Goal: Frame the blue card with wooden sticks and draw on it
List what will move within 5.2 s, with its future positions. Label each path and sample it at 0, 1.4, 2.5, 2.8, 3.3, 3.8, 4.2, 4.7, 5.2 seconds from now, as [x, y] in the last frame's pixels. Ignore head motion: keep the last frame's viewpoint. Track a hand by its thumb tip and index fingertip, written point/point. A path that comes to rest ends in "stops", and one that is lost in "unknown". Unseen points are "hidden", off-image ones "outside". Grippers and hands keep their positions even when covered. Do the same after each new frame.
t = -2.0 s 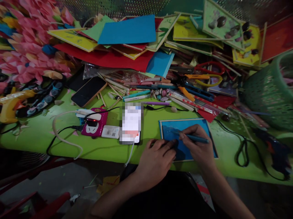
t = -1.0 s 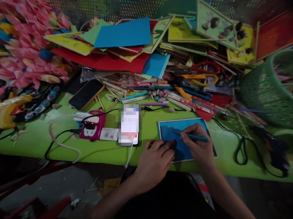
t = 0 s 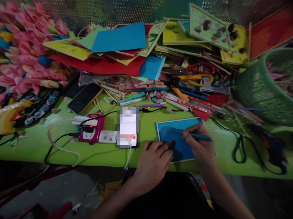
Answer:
blue pen: [197, 136] [194, 137] [192, 137] [192, 137] [190, 138] [190, 138] [187, 139] [188, 139] [162, 135]
right hand: [183, 131]/[187, 133] [181, 131]/[185, 134] [178, 133]/[183, 135] [178, 133]/[183, 135] [177, 134]/[180, 136] [177, 135]/[180, 136] [175, 135]/[178, 137] [176, 136]/[179, 135] [154, 146]/[148, 138]

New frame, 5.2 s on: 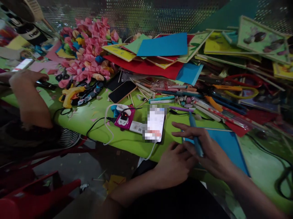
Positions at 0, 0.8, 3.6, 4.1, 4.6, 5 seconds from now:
blue pen: [195, 134] [239, 136] hidden [285, 156] [281, 152] [255, 146]
left hand: [193, 165]/[195, 161] [190, 163]/[195, 157] [243, 196]/[250, 200] [237, 200]/[250, 198] [224, 187]/[237, 183] [227, 187]/[235, 183]
right hand: [184, 143]/[180, 134] [223, 140]/[225, 135] unknown

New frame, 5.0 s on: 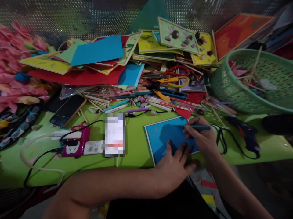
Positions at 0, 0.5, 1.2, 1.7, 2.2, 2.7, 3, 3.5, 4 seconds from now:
blue pen: [195, 127] [192, 127] [198, 127] [199, 129] [194, 131] [194, 130] [198, 129] [206, 128] [196, 129]
right hand: [184, 124]/[188, 126] [183, 125]/[187, 127] [188, 123]/[191, 125] [188, 126]/[192, 128] [184, 128]/[187, 130] [184, 128]/[188, 130] [189, 126]/[192, 128] [193, 123]/[198, 126] [188, 128]/[190, 126]

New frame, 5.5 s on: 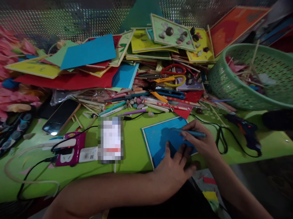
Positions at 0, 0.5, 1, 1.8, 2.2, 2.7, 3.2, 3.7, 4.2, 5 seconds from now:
blue pen: [190, 133] [192, 133] [200, 130] [200, 129] [201, 129] [203, 130] [200, 130] [194, 131] [192, 130] [189, 129]
right hand: [181, 131]/[185, 131] [184, 131]/[186, 131] [190, 127]/[193, 128] [191, 126]/[194, 127] [191, 125]/[195, 127] [194, 126]/[196, 128] [190, 127]/[193, 127] [185, 129]/[188, 128] [184, 129]/[187, 129] [180, 128]/[182, 127]

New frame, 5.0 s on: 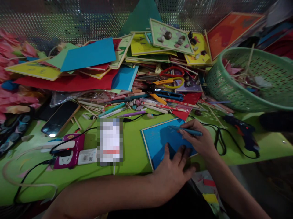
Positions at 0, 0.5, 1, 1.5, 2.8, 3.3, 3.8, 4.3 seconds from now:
blue pen: [188, 130] [189, 130] [191, 128] [194, 129] [203, 125] [198, 127] [194, 127] [192, 127]
right hand: [179, 130]/[181, 129] [180, 128]/[183, 127] [183, 126]/[186, 127] [185, 126]/[189, 128] [193, 124]/[194, 119] [184, 125]/[189, 125] [180, 125]/[185, 125] [179, 126]/[185, 125]

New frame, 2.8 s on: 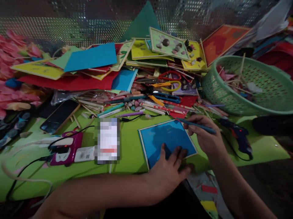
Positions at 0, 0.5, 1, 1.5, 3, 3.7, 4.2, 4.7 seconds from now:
blue pen: [198, 125] [193, 128] [189, 128] stops
right hand: [188, 124]/[189, 120] [180, 126]/[185, 126] [176, 126]/[181, 126] stops

